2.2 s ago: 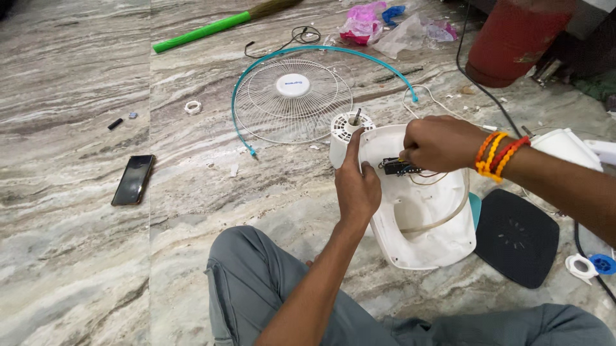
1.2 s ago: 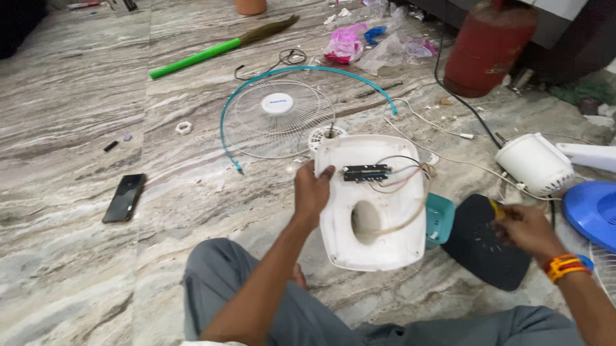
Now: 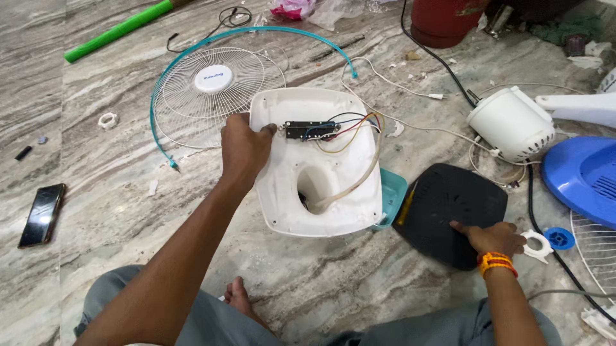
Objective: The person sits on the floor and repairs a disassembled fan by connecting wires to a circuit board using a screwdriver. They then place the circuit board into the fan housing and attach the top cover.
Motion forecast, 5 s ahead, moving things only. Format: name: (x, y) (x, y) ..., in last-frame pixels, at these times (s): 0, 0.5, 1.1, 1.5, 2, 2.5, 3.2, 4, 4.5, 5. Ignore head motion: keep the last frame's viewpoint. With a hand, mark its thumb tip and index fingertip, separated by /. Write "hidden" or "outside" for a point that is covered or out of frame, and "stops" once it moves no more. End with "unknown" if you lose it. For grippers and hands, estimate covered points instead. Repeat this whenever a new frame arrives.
white fan base housing: (318, 162) (320, 166) (309, 181) (316, 180) (319, 184) (325, 187) (321, 182) (324, 181) (329, 184) (329, 185)
black vented cover plate: (450, 214) (488, 192) (499, 168) (499, 211) (431, 268) stops
bundle of colored fan wires: (372, 120) (372, 120) (372, 120) (372, 120) (372, 120) (368, 154) (346, 158) (328, 163) (320, 164) (314, 160)
left hand: (274, 128)/(268, 127) (275, 129)/(267, 126) (259, 142)/(254, 142) (264, 142)/(261, 139) (267, 143)/(264, 144) (278, 145)/(272, 145) (272, 141)/(268, 140) (275, 142)/(271, 141) (280, 143)/(276, 141) (280, 145)/(278, 143)
right hand: (458, 226)/(508, 235) (535, 200)/(545, 194) (528, 186)/(505, 179) (556, 223)/(550, 231) (422, 159)/(427, 148) (374, 177)/(379, 153) (344, 185)/(334, 163) (343, 180)/(330, 165) (316, 176)/(319, 171) (311, 165)/(316, 160)

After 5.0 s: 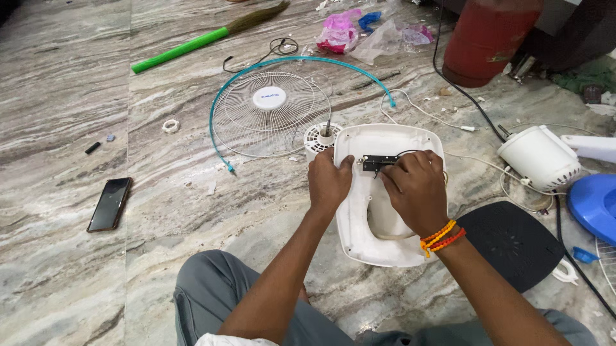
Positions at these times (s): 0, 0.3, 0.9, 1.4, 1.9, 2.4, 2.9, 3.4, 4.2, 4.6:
bundle of colored fan wires: (385, 172) (387, 171) (433, 170) (427, 169) (412, 161) (419, 158) (395, 167) (393, 170) (399, 171) (438, 166)
right hand: (381, 176)/(385, 172) (382, 176)/(386, 173) (428, 177)/(442, 159) (374, 206)/(423, 177) (387, 190)/(423, 153) (384, 164)/(405, 154) (375, 167)/(389, 162) (369, 183)/(378, 162) (372, 176)/(382, 151) (519, 198)/(529, 199)

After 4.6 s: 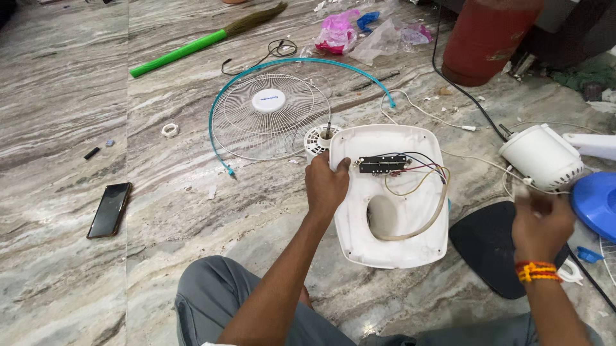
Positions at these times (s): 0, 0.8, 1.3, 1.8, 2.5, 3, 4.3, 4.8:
white fan base housing: (388, 196) (387, 195) (383, 197) (335, 203) (377, 259) (379, 253) (365, 221) (345, 214)
black vented cover plate: (501, 248) (518, 224) (453, 170) (398, 185) (381, 178) (390, 174) (395, 150) (387, 163)
left hand: (347, 161)/(340, 160) (347, 158)/(341, 155) (347, 160)/(341, 157) (337, 155)/(338, 160) (326, 145)/(347, 153) (328, 137)/(351, 147) (328, 141)/(350, 157) (320, 142)/(342, 148)
right hand: (518, 199)/(528, 200) (553, 241)/(557, 240) (484, 176)/(477, 171) (447, 175)/(443, 188) (435, 180)/(434, 184) (440, 174)/(438, 157) (428, 168)/(478, 122) (445, 179)/(453, 173)

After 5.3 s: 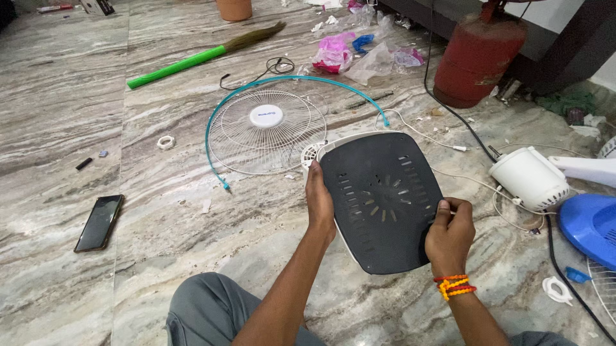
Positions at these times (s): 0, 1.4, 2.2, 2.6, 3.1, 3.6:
white fan base housing: (342, 236) hidden hidden (337, 221) hidden hidden
black vented cover plate: (382, 202) (379, 197) (381, 196) (377, 193) (370, 188) (371, 204)
left hand: (312, 165)/(319, 164) (343, 162)/(324, 142) (340, 158)/(322, 131) (344, 155)/(331, 138) (335, 149)/(316, 147) (338, 160)/(316, 151)
right hand: (443, 204)/(445, 205) (419, 197)/(436, 184) (416, 198)/(434, 185) (396, 194)/(432, 171) (416, 191)/(417, 180) (407, 143)/(402, 171)

